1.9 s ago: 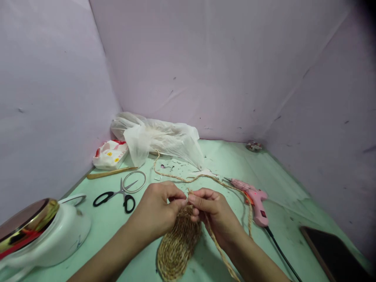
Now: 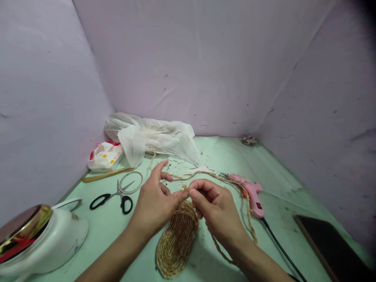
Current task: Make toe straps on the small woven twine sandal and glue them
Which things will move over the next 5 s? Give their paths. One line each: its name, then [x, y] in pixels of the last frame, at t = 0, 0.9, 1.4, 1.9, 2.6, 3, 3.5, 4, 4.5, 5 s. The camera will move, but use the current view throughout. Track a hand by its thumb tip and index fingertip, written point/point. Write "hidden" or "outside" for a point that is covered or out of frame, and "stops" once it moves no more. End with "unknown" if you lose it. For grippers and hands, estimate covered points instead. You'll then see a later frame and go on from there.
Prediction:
braided twine rope: [217, 247] [211, 244] [209, 242] [217, 247] [208, 247] [204, 249] [220, 247] [218, 250] [227, 241] [227, 232]
small white tie strip: hidden [184, 194] [182, 194] [183, 192] [184, 189] [186, 189] [186, 200] [187, 208] [185, 190] [185, 199]
left hand: [185, 189]/[177, 176] [180, 193]/[183, 207] [183, 191]/[180, 204] [178, 180]/[174, 193] [181, 192]/[180, 203] [183, 193]/[183, 203] [183, 201]/[183, 208] [186, 206]/[186, 210] [184, 195]/[182, 182] [186, 203]/[185, 204]
right hand: [188, 188]/[189, 194] [183, 194]/[191, 180] [181, 195]/[185, 194] [188, 195]/[187, 199] [185, 187]/[186, 194] [186, 189]/[191, 201] [191, 202]/[193, 207] [190, 207]/[191, 216] [185, 193]/[188, 201] [184, 204]/[190, 212]

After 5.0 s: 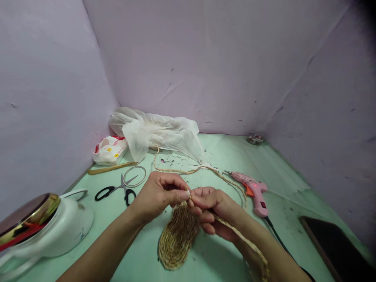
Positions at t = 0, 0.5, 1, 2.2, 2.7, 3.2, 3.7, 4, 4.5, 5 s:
braided twine rope: [232, 228] [233, 249] [219, 238] [179, 222] [176, 222] [178, 219] [183, 226] [188, 226] stops
small white tie strip: [189, 193] [186, 185] [184, 177] hidden [189, 188] [189, 185] [189, 188] stops
left hand: [191, 198]/[189, 198] [185, 188]/[179, 189] [186, 188]/[188, 185] [195, 195]/[190, 201] [192, 192]/[187, 199] [192, 186]/[189, 191] [190, 189]/[188, 193] [189, 191]/[190, 196] stops
right hand: [189, 198]/[194, 207] [183, 200]/[189, 215] [184, 191]/[184, 204] [188, 185]/[192, 194] [190, 183]/[190, 189] [192, 181]/[191, 185] [192, 188]/[186, 190] [192, 189]/[185, 192] [193, 189]/[188, 194] [193, 188]/[189, 194]

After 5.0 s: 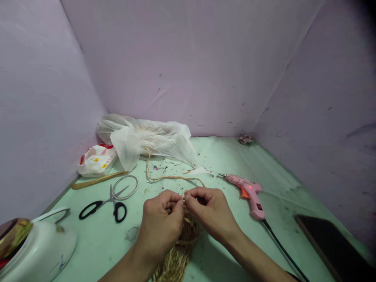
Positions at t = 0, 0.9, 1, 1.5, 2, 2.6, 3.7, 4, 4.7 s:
braided twine rope: [183, 243] [169, 246] [169, 246] [173, 247] [172, 250] [176, 243] [187, 244] [181, 242] [176, 245]
left hand: [184, 202]/[185, 204] [178, 199]/[184, 207] [178, 199]/[184, 208] [179, 200]/[183, 215] [176, 203]/[182, 217] [182, 201]/[185, 204] [183, 202]/[184, 207] [181, 204]/[181, 209] [180, 202]/[183, 210]
right hand: [186, 197]/[182, 204] [187, 199]/[183, 206] [186, 201]/[183, 207] [188, 203]/[182, 209] [187, 206]/[179, 211] [186, 204]/[182, 215] [185, 202]/[181, 212] [183, 204]/[183, 216] [186, 202]/[179, 210]

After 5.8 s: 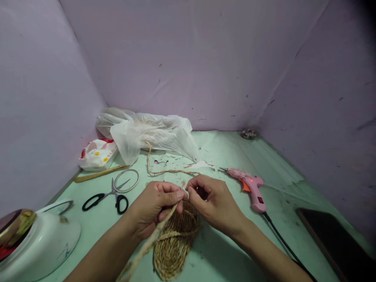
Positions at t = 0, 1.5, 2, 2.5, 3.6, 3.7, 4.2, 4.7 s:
braided twine rope: [157, 231] [151, 241] [143, 227] [145, 229] [207, 234] [206, 235] [202, 240] [198, 238]
small white tie strip: [186, 193] hidden [189, 186] [194, 241] hidden hidden hidden hidden
left hand: [188, 194]/[183, 207] [178, 207]/[178, 215] [182, 197]/[181, 205] [179, 188]/[178, 194] [182, 189]/[181, 188] [178, 186]/[176, 187] [183, 189]/[181, 190] [183, 191]/[181, 195]
right hand: [191, 190]/[188, 196] [189, 208]/[186, 211] [193, 188]/[193, 194] [188, 225]/[195, 232] [186, 183]/[187, 185] [188, 182]/[187, 177] [188, 190]/[184, 189] [187, 187]/[186, 194]

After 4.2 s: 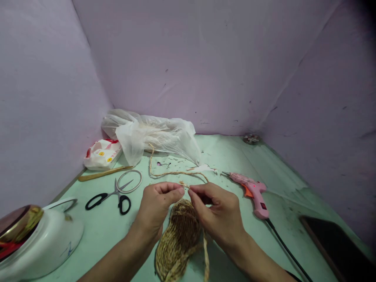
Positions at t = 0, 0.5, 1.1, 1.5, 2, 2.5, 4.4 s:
braided twine rope: [205, 243] [201, 240] [212, 236] [213, 238] [249, 220] [239, 240] [218, 234]
left hand: [187, 191]/[184, 192] [187, 193]/[185, 197] [188, 191]/[188, 191] [187, 193]/[185, 195] [190, 219]/[183, 214] [178, 180]/[175, 189] [118, 191]/[115, 191]
right hand: [192, 192]/[187, 191] [191, 190]/[190, 196] [192, 186]/[194, 192] [188, 190]/[191, 196] [196, 221]/[197, 223] [189, 204]/[191, 209] [190, 188]/[195, 193]

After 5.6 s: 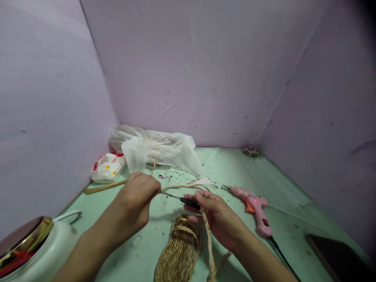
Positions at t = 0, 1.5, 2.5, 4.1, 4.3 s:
braided twine rope: [209, 235] [210, 234] [208, 234] [200, 243] [201, 241]
black-handled scissors: [173, 197] [175, 192] [182, 204] [188, 211] [184, 205]
left hand: [148, 190]/[155, 197] [181, 201]/[175, 188] [188, 212]/[191, 216] [192, 233]/[197, 242] [186, 222]/[188, 225]

